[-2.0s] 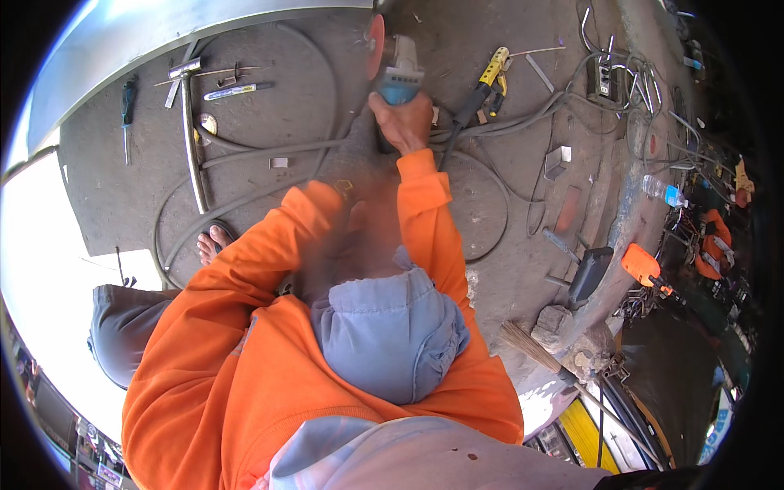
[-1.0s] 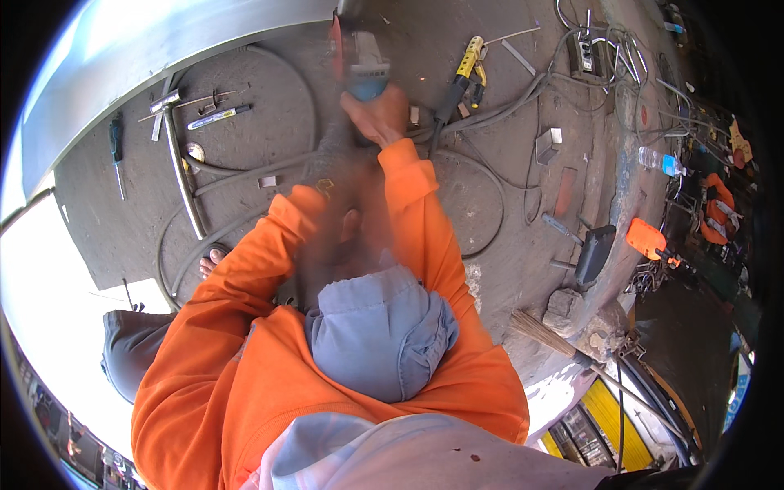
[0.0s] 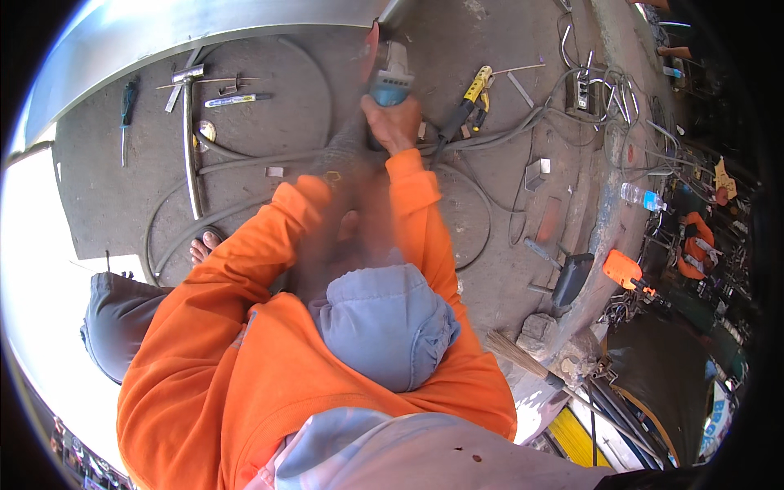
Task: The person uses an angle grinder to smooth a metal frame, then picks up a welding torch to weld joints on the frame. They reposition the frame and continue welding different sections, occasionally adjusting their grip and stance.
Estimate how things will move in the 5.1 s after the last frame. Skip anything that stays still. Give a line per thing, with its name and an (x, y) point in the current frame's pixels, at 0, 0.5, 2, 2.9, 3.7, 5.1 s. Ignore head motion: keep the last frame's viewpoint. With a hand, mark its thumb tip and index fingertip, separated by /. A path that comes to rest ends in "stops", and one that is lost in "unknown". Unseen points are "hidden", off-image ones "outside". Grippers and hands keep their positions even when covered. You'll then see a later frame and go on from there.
teal angle grinder with red disc: (390, 78) (398, 77) (455, 174) (478, 277) (450, 296) hidden
left hand: (393, 154)/(377, 112) (393, 138)/(387, 110) (376, 226)/(385, 196) (205, 33)/(214, 44) (206, 20)/(221, 22) (223, 11)/(237, 4)
right hand: (365, 99)/(385, 95) (373, 97)/(398, 94) (468, 170)/(446, 154) (483, 276)/(474, 269) (431, 287)/(436, 305) (491, 1)/outside

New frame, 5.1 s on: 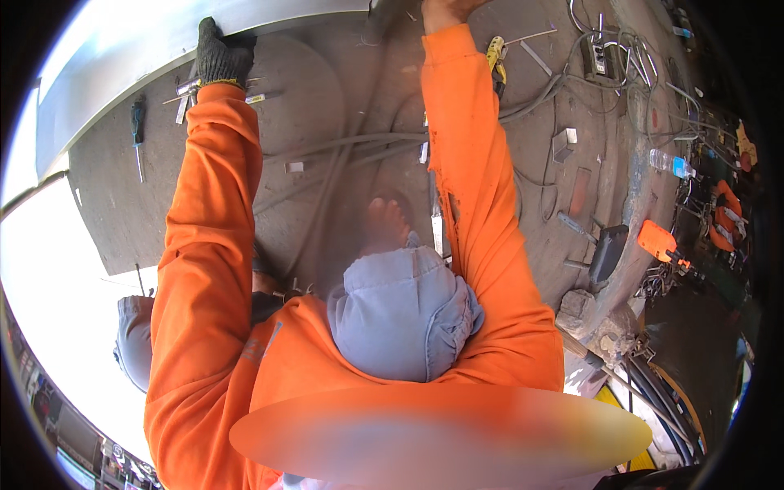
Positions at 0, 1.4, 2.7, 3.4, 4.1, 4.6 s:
stainless steel frame with sheet shelves: (165, 31) (157, 3) (185, 17) outside outside outside
welding ground clamp with black cable: hidden hidden hidden hidden (466, 42) outside
left hand: (215, 19)/(228, 10) (263, 33)/(256, 38) outside outside outside outside
right hand: outside (411, 14)/outside (460, 92)/(491, 94) (366, 52)/(379, 38) (446, 66)/(445, 66) (475, 36)/outside

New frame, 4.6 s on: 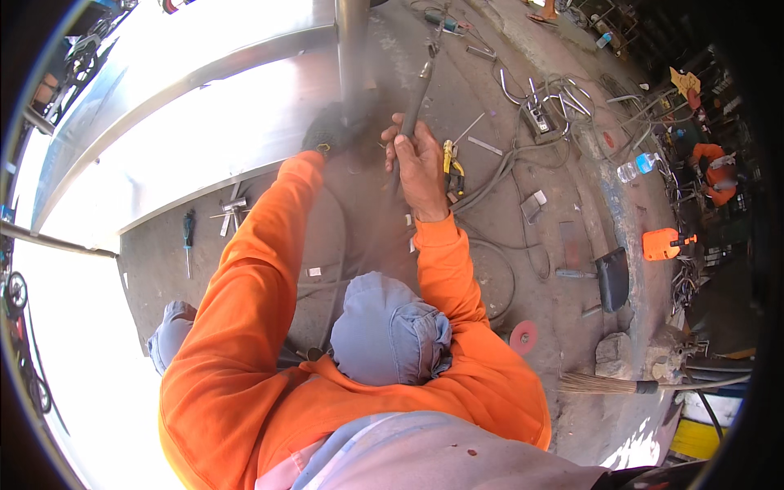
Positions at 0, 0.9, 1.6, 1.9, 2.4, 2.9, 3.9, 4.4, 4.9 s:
stainless steel frame with sheet shelves: (214, 122) (210, 125) (216, 129) (215, 129) (208, 149) (203, 144) (183, 177) (193, 167) (222, 145)
welding ground clamp with black cable: (425, 73) (400, 61) (392, 47) (388, 52) hidden hidden hidden hidden hidden
left hand: (370, 127)/(345, 110) (358, 128)/(338, 113) (360, 131)/(340, 118) (358, 131)/(339, 117) (366, 115)/(351, 89) (361, 99)/(351, 78) (239, 159)/(259, 140) (267, 156)/(256, 155) (283, 156)/(291, 152)
right hand: (396, 138)/(393, 114) (412, 62)/(394, 62) (400, 70)/(408, 70) (389, 77)/(402, 68) (454, 143)/(472, 135) (453, 157)/(445, 147) (371, 162)/(368, 148) (372, 167)/(370, 151) (372, 175)/(364, 149)

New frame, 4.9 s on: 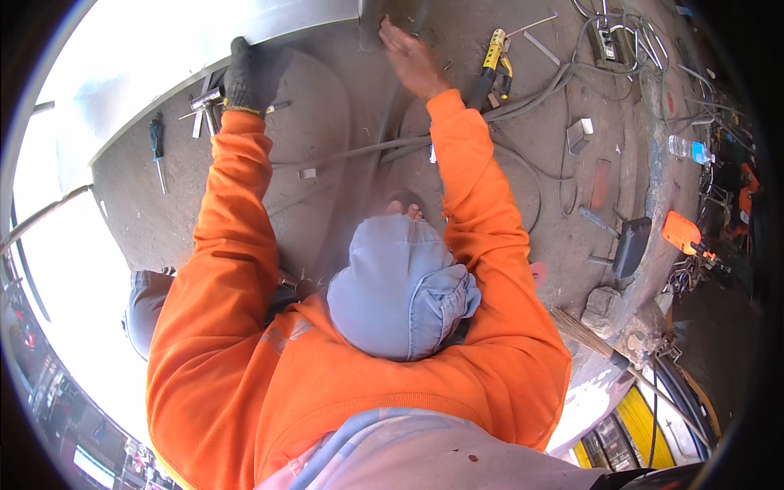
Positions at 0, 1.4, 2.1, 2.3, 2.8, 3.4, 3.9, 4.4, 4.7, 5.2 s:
stainless steel frame with sheet shelves: (178, 37) (138, 73) outside outside outside outside outside hidden (119, 111) (133, 82)
left hand: (266, 33)/(279, 24) outside (224, 77)/(239, 69) (244, 42)/(243, 39) (236, 33)/(263, 55) (242, 31)/(268, 57) (242, 25)/(278, 36) (254, 33)/(285, 50) outside outside
right hand: (393, 56)/(385, 21) outside outside outside outside outside outside outside outside outside

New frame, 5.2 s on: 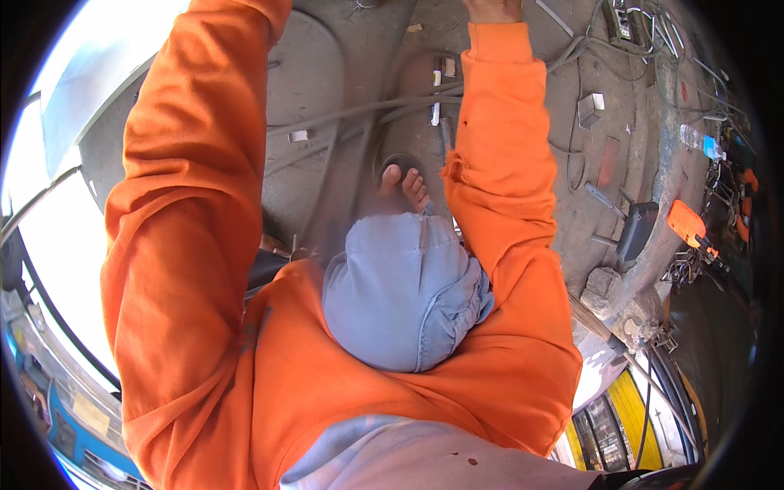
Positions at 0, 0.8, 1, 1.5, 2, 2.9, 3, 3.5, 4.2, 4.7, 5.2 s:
yellow welding electrode holder: (501, 25) (503, 24) (504, 25) (556, 59) (467, 117) (420, 96) (413, 93) (408, 94) (414, 89) stops
stainless steel frame with sheet shelves: (104, 55) outside (85, 78) outside (107, 63) (112, 67) stops
right hand: outside (479, 36)/(514, 40) (481, 51)/(501, 50) (539, 104)/(553, 97) (475, 171)/(491, 137) unknown

